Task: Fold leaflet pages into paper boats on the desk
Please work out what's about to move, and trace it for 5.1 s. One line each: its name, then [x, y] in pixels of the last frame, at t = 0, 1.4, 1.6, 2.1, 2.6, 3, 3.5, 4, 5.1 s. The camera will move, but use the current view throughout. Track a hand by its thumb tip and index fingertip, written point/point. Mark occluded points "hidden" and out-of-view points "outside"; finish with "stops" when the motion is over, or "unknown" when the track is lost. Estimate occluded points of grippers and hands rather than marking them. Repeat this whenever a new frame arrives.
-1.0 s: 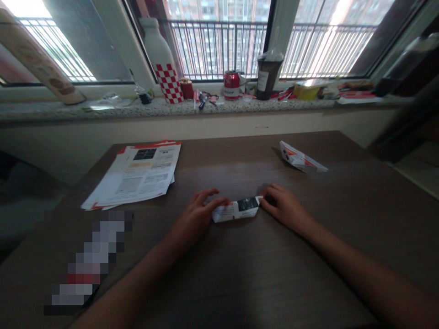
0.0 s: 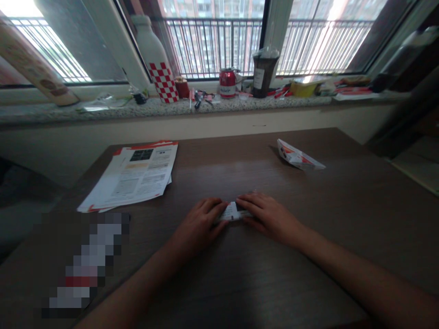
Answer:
paper boat with red and black print: [233, 211] [232, 210] [232, 210] [232, 209] [234, 209] [235, 218] [235, 224] stops
left hand: [225, 221]/[230, 205] [224, 223]/[237, 210] [222, 222]/[236, 209] [221, 219]/[235, 208] [223, 217]/[229, 209] [223, 216]/[223, 214] [229, 219]/[230, 222] [232, 222]/[232, 226] [232, 222]/[233, 225]
right hand: [247, 219]/[235, 203] [246, 218]/[234, 208] [247, 217]/[235, 207] [246, 219]/[236, 206] [249, 212]/[239, 204] [249, 219]/[241, 213] [245, 221]/[244, 223] [242, 224]/[243, 227] [242, 225]/[239, 228]

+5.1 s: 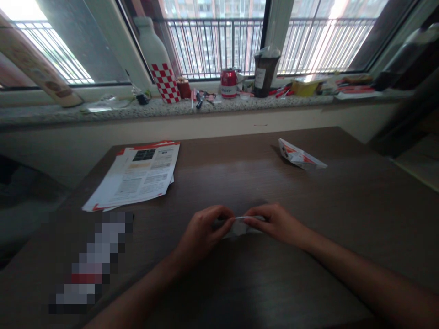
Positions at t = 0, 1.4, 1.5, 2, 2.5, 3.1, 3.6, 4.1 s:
left hand: [234, 220]/[234, 224] [228, 214]/[228, 215] [227, 214]/[229, 209] [229, 228]/[233, 214] [227, 222]/[235, 211] [228, 218]/[237, 220] [235, 218]/[239, 217] [235, 212]/[230, 199]
right hand: [243, 223]/[241, 226] [248, 218]/[240, 207] [248, 215]/[240, 204] [250, 214]/[241, 207] [245, 223]/[239, 209] [243, 227]/[235, 214] [242, 227]/[236, 207] [241, 222]/[235, 204]

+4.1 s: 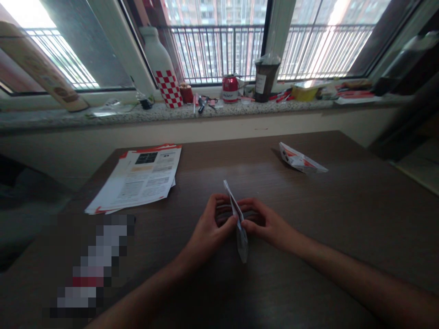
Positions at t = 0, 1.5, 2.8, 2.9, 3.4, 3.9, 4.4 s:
paper boat with red and black print: [238, 221] [241, 201] [241, 203] [240, 204] [238, 206] [236, 204] [236, 207]
left hand: [236, 216]/[230, 203] [231, 215]/[233, 213] [229, 216]/[234, 208] [228, 215]/[234, 207] [231, 214]/[236, 207] [231, 213]/[230, 196] [229, 207]/[233, 200]
right hand: [241, 227]/[236, 208] [237, 218]/[243, 195] [235, 223]/[241, 200] [235, 223]/[241, 201] [235, 222]/[242, 203] [237, 221]/[241, 201] [238, 222]/[239, 200]

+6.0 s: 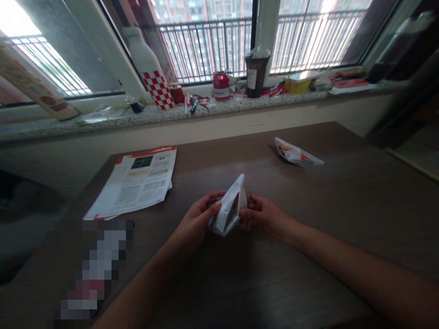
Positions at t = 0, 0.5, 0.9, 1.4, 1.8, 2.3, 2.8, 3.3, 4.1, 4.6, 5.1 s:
paper boat with red and black print: [229, 207] [231, 205] [231, 200] [232, 197] [232, 200] [229, 193] [236, 195] stops
left hand: [225, 203]/[226, 195] [224, 204]/[228, 199] [222, 203]/[226, 199] [224, 210]/[231, 203] [224, 212]/[229, 203] [210, 197]/[210, 195] [215, 201]/[215, 198] [215, 204]/[216, 196] [215, 204]/[219, 198] [214, 203]/[217, 196] [214, 203]/[216, 195]
right hand: [238, 214]/[236, 205] [239, 214]/[235, 206] [240, 213]/[236, 203] [248, 203]/[247, 180] [250, 198]/[248, 197] [254, 195]/[254, 194] [261, 198]/[259, 191] [265, 199]/[263, 191] [266, 197]/[262, 190] [277, 182]/[274, 175] [303, 166]/[305, 159]

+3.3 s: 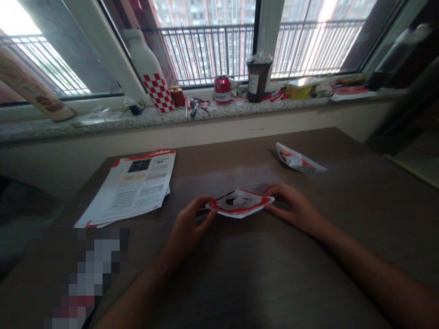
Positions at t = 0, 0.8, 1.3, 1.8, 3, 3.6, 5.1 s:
paper boat with red and black print: [239, 203] [239, 202] [237, 200] [237, 201] [239, 194] [241, 198] [240, 202]
paper boat with red print: [298, 160] [298, 160] [298, 160] [296, 160] [248, 209] [245, 215] [243, 214]
right hand: [267, 207]/[265, 198] [269, 204]/[264, 197] [280, 189]/[276, 181] [305, 172]/[307, 165] [261, 211]/[260, 190] [261, 212]/[255, 192] [265, 205]/[258, 195]

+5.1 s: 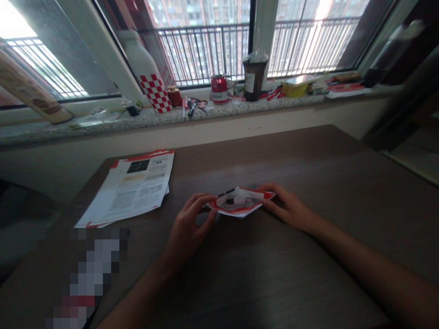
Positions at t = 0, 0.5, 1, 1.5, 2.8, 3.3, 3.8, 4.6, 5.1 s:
paper boat with red print: [241, 211] [242, 209] [241, 209] [242, 210] [242, 214] [243, 216] [244, 217] [242, 223] [241, 222]
left hand: [215, 209]/[219, 199] [214, 207]/[218, 199] [216, 207]/[217, 200] [216, 207]/[217, 201] [221, 217]/[224, 216] [222, 218]/[223, 218] [223, 219]/[224, 219] [227, 225]/[232, 224] [226, 223]/[230, 223]
right hand: [263, 202]/[256, 192] [262, 203]/[252, 190] [260, 201]/[250, 189] [259, 211]/[253, 195] [258, 213]/[253, 211] [259, 213]/[253, 210] [259, 213]/[254, 212] [253, 221]/[243, 206] [252, 220]/[242, 203]

